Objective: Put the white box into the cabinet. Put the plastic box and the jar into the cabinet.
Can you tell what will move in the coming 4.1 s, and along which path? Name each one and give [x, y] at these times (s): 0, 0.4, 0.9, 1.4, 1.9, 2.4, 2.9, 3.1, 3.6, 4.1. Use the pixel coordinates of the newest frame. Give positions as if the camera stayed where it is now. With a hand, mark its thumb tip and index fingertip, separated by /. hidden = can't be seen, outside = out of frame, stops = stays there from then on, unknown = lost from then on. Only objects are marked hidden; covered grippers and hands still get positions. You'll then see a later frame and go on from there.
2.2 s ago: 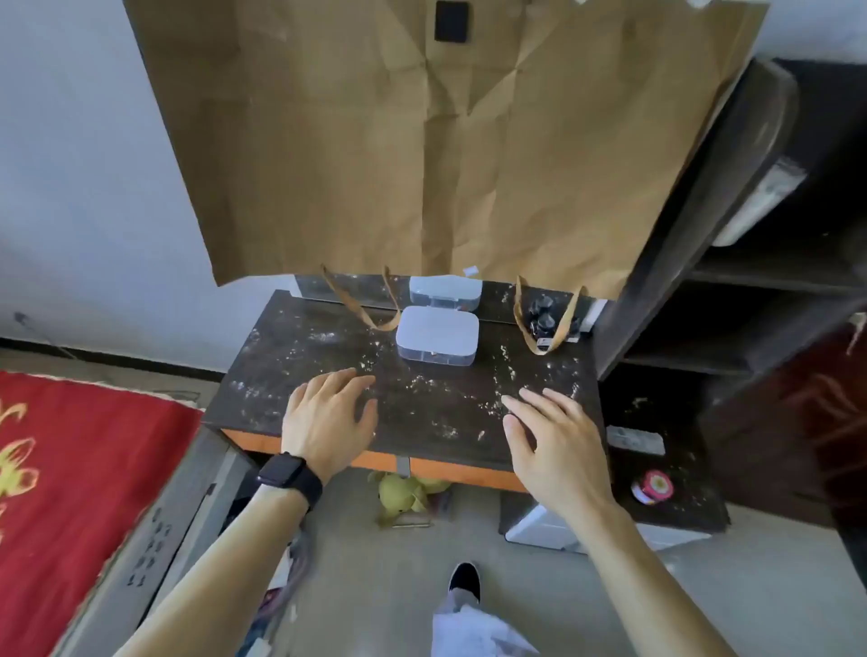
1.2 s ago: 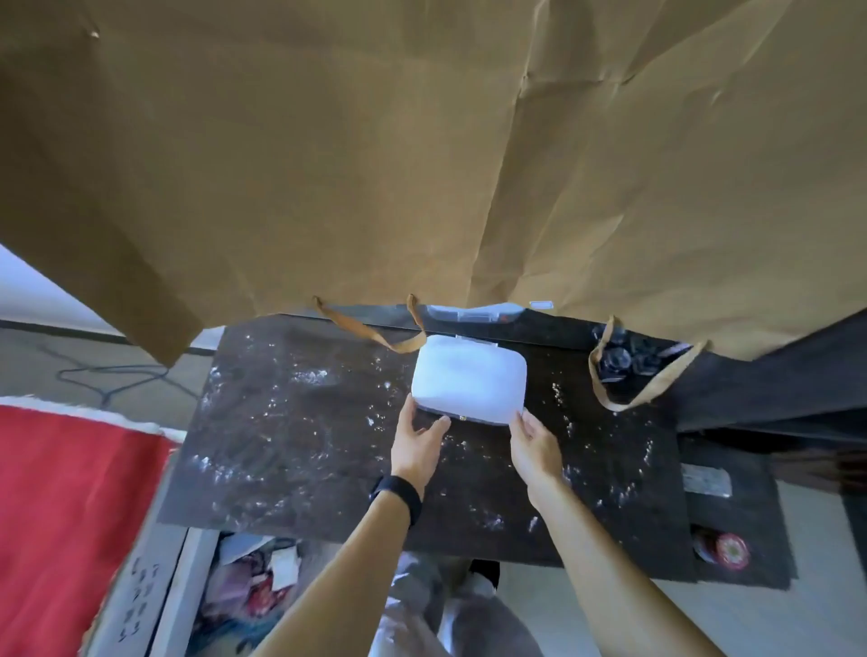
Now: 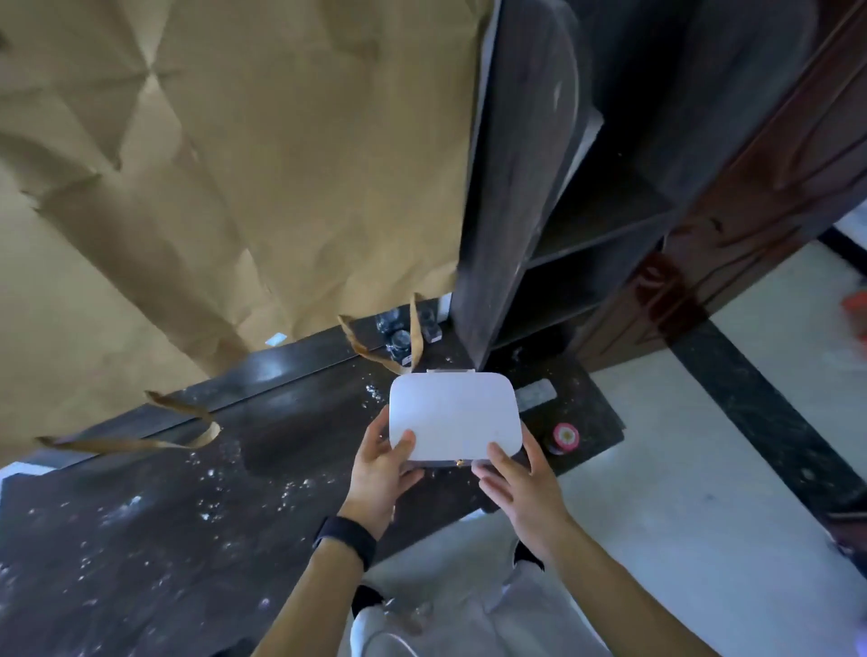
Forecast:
white box with gold clasp: [454, 416] [593, 366] [548, 302] [536, 295] stops
small flat clear plastic box: [534, 396] [534, 396] [534, 396] [534, 396] [534, 396] [534, 396] [540, 390] [535, 391] [560, 386] [558, 335]
small jar with pink flower lid: [564, 438] [564, 438] [564, 438] [564, 438] [564, 438] [564, 438] [561, 438] [558, 439] [606, 412] [625, 328]
left hand: [412, 433]/[401, 409] [547, 373]/[498, 341] [529, 256]/[523, 204] [519, 252]/[532, 201] [517, 251]/[536, 195] [562, 398]/[540, 362] [527, 412]/[517, 382] [520, 406]/[510, 390] [572, 401]/[552, 418] [575, 351]/[544, 355]
right hand: [488, 449]/[503, 424] [636, 390]/[636, 372] [584, 311]/[586, 295] [557, 340]/[558, 297] [533, 358]/[532, 305] [588, 408]/[578, 389] [569, 453]/[559, 416] [560, 454]/[553, 415] [594, 417]/[601, 392] [616, 341]/[616, 308]

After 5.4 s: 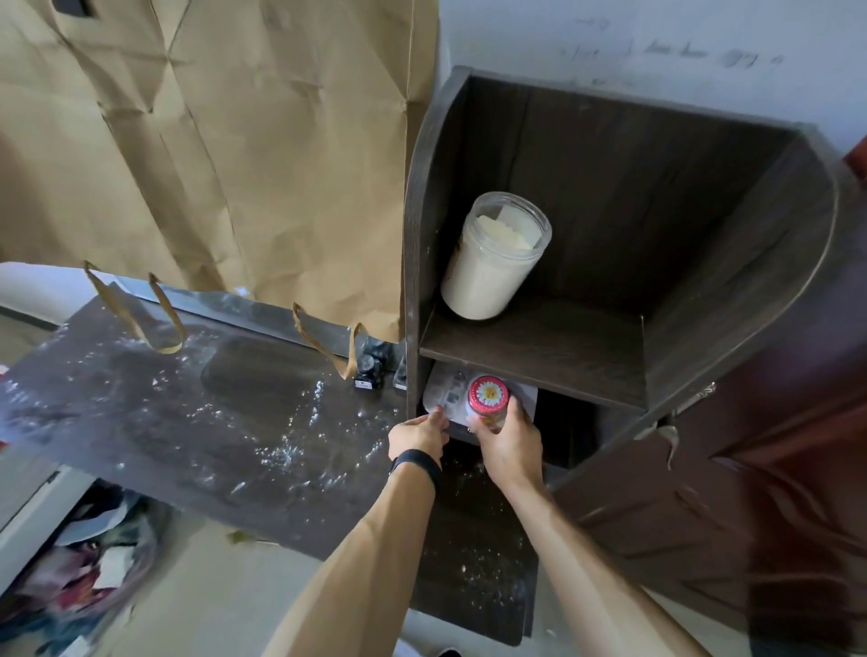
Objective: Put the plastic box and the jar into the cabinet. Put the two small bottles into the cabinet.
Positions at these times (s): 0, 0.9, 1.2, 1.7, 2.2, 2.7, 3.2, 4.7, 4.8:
small black bottle: [367, 373] [367, 373] [367, 373] [367, 373] [368, 372] [253, 417] [220, 438] [560, 446] [562, 446]
small clear bottle with black cap: [401, 377] [401, 377] [401, 377] [401, 377] [401, 377] [401, 377] [384, 379] [635, 576] [629, 575]
left hand: [442, 407]/[444, 418] [440, 405]/[446, 418] [396, 426]/[392, 430] [367, 402]/[338, 381] [379, 378]/[356, 372] [263, 425]/[257, 410] [233, 444]/[224, 426] [572, 468]/[547, 427] [565, 484]/[551, 443]
right hand: [471, 416]/[504, 394] [464, 418]/[497, 390] [466, 463]/[492, 431] [354, 488]/[380, 463] [350, 494]/[379, 455] [363, 373]/[401, 377] [368, 374]/[388, 386] [617, 574]/[622, 576] [611, 571]/[617, 574]

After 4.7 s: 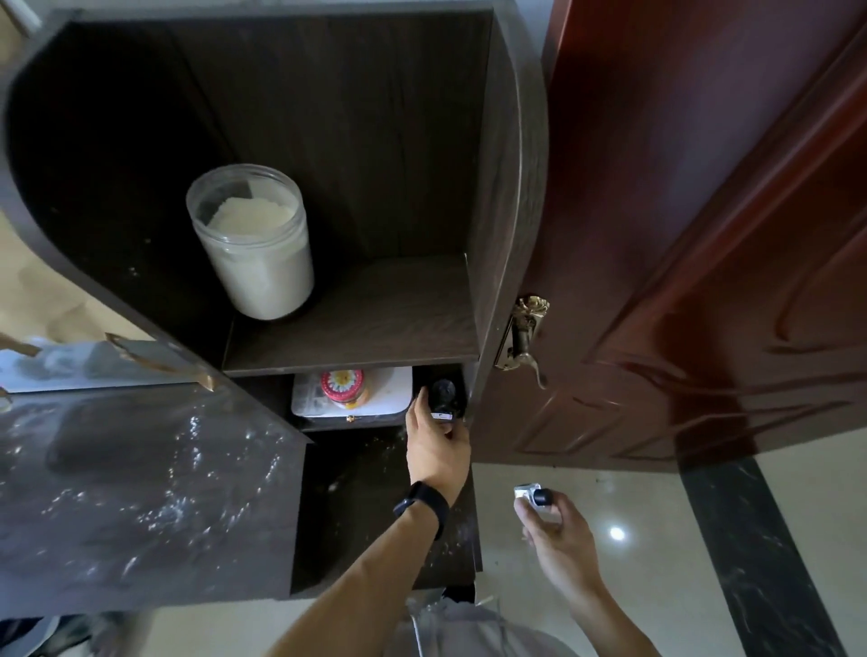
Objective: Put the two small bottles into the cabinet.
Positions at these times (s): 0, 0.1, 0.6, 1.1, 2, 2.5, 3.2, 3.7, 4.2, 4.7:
small black bottle: [443, 401] [443, 401] [441, 380] [440, 372] [436, 367] [437, 370] [437, 370] [437, 370] hidden hidden
small clear bottle with black cap: [534, 497] [529, 498] [523, 511] [551, 530] [510, 516] [424, 404] [428, 401] [442, 389] [439, 378] [437, 376]
left hand: [456, 419]/[426, 387] [452, 438]/[431, 402] [460, 444]/[449, 383] [450, 439]/[444, 382] [437, 441]/[444, 382] [330, 412]/[296, 340] [342, 397]/[297, 333] stops
right hand: [518, 502]/[524, 502] [513, 502]/[520, 500] [509, 516]/[516, 514] [536, 530]/[540, 533] [492, 522]/[505, 520] [417, 412]/[428, 393] [418, 461]/[422, 402] [424, 453]/[442, 392] [423, 443]/[435, 382] [426, 442]/[430, 384]

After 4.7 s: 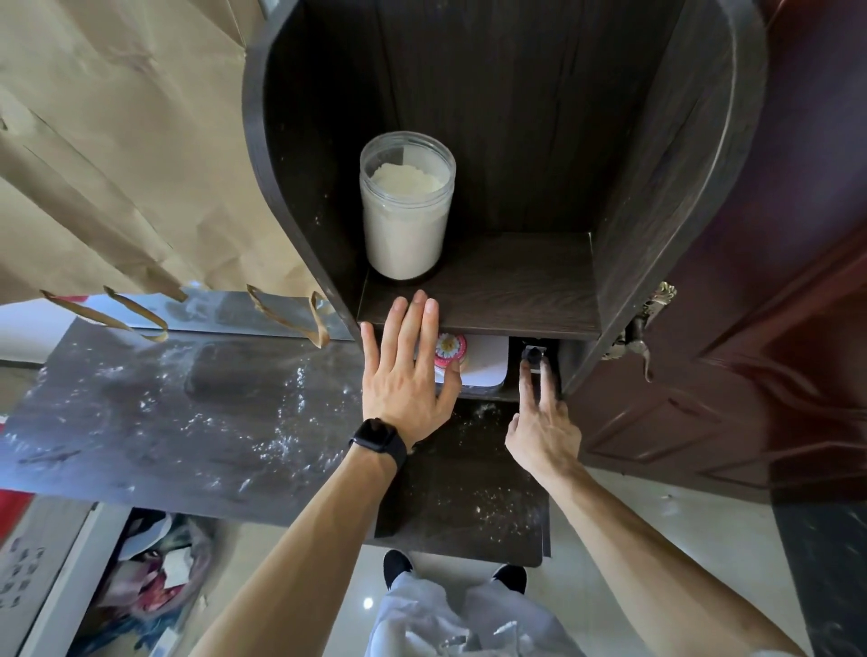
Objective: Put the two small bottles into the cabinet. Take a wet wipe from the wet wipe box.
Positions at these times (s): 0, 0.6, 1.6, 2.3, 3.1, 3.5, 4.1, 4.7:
left hand: [450, 362]/[424, 295] [450, 380]/[428, 301] outside unknown

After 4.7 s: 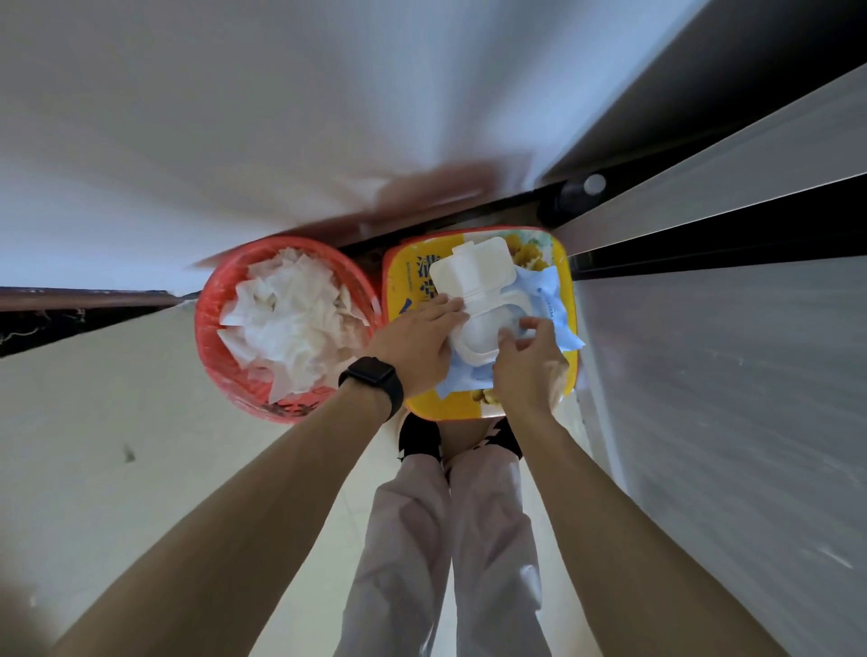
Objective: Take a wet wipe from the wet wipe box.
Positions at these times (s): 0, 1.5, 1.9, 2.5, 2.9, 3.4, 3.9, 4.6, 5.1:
blue wet wipe pack with flip lid: [494, 332] [496, 330] [502, 331] [482, 326] [498, 329] [489, 327] [478, 322] stops
white wet wipe: hidden [513, 333] [573, 385] [673, 419] [694, 417] [712, 420] outside hidden hidden
left hand: [441, 332]/[465, 301] [486, 352]/[473, 319] [478, 355]/[477, 309] [483, 359]/[513, 325] [481, 314]/[515, 251] [480, 413]/[501, 354] [770, 614]/[758, 432] unknown
right hand: [510, 326]/[517, 325] [538, 332]/[530, 345] [642, 399]/[626, 405] [734, 425]/[734, 436] [756, 417]/[756, 427] [779, 435]/[790, 450] outside unknown

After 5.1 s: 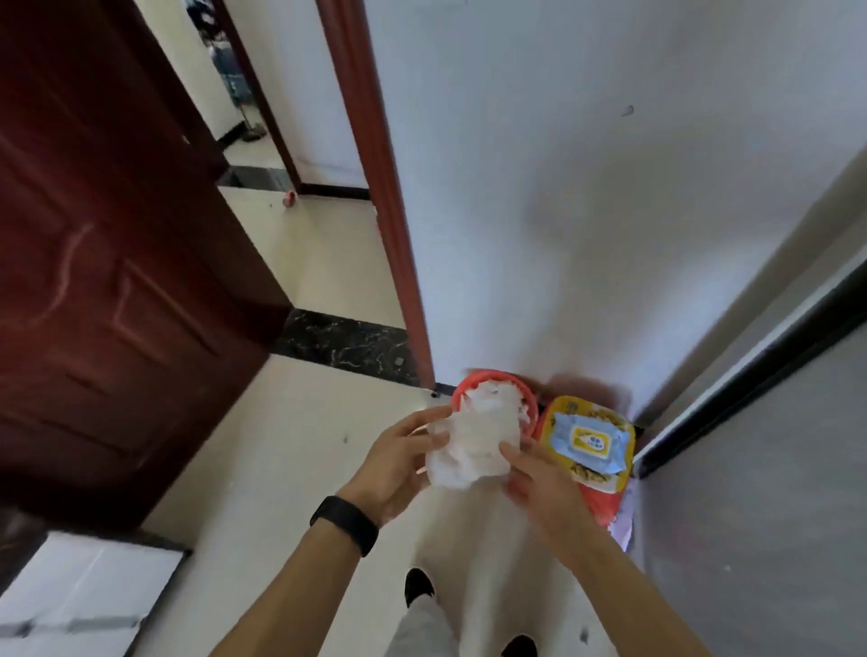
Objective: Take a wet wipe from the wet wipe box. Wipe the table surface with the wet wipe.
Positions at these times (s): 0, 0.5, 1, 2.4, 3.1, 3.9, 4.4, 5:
white wet wipe: [474, 443] [19, 646] outside hidden outside outside outside outside
left hand: [448, 443]/[456, 417] outside outside unknown
right hand: [495, 443]/[488, 435] [22, 656]/[59, 623] outside outside unknown

